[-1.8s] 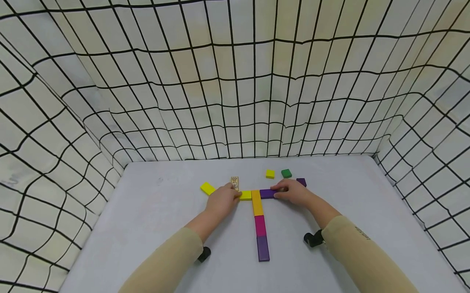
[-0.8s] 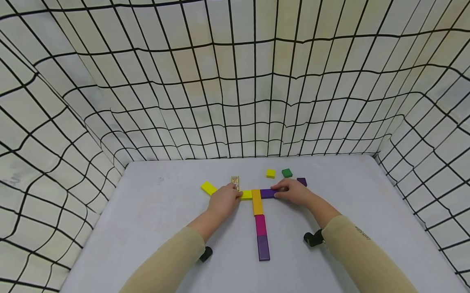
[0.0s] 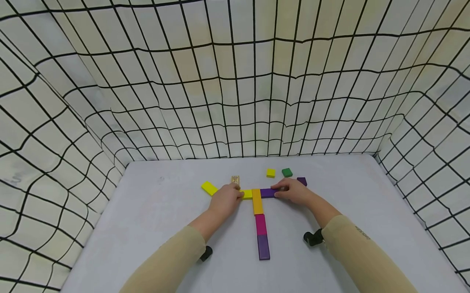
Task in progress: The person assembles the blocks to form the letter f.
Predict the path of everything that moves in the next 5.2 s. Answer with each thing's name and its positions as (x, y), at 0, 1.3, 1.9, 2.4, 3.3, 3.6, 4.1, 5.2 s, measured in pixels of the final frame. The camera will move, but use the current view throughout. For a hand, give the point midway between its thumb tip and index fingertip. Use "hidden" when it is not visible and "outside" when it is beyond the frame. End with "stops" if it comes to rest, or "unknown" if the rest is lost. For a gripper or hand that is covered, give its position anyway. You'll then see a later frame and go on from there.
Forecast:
left hand: (234, 197) (230, 194) (231, 195) (231, 194) (230, 191) (227, 190) (223, 181) (227, 177)

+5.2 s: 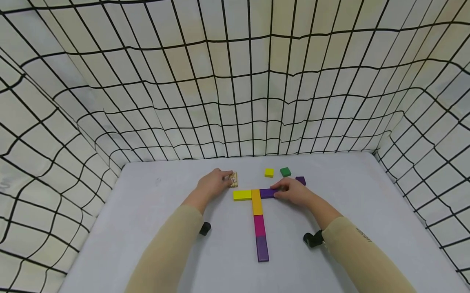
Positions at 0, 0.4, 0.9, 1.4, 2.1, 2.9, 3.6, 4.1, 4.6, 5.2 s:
patterned wooden block: (234, 179) (239, 177) (249, 178) (251, 178) (252, 179) stops
left hand: (224, 178) (230, 175) (240, 175) (242, 177) (244, 178) stops

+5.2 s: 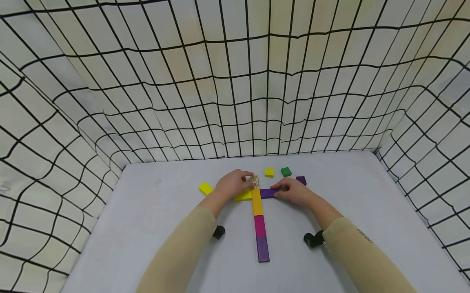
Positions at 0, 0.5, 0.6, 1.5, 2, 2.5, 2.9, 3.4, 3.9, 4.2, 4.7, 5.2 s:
long yellow block: (206, 189) (207, 189) (207, 189) (208, 190) (218, 180) (235, 174) (243, 170) (249, 168) (254, 166) stops
left hand: (245, 180) (227, 179) (221, 180) (200, 188) (210, 180) (227, 175) (232, 171) (238, 169) (242, 167) stops

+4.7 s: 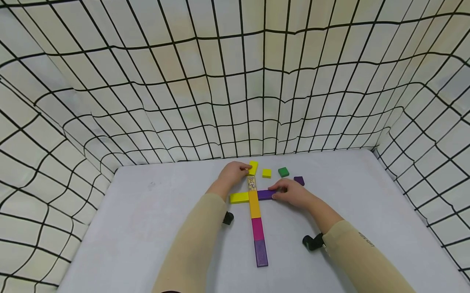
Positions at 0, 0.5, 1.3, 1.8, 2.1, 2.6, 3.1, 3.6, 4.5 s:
left hand: (241, 169) (241, 170) (241, 169) (239, 173) (233, 179) (224, 192) (224, 196) stops

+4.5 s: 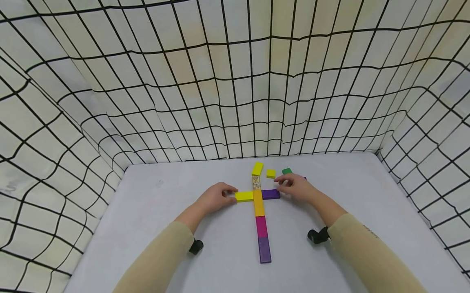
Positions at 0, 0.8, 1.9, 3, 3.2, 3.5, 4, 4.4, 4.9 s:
small yellow square block: (271, 173) (271, 173) (271, 167) (270, 163) (268, 163) stops
right hand: (266, 185) (263, 172) (264, 168) (261, 165) (260, 164) stops

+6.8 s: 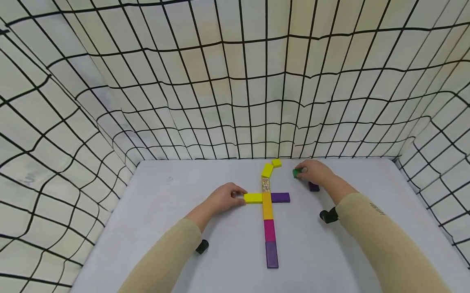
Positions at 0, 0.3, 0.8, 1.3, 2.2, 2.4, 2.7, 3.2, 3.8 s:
small green square block: (297, 173) (294, 171) (293, 169) (290, 167) (287, 164) stops
right hand: (286, 173) (284, 170) (284, 169) (282, 167) (279, 163) stops

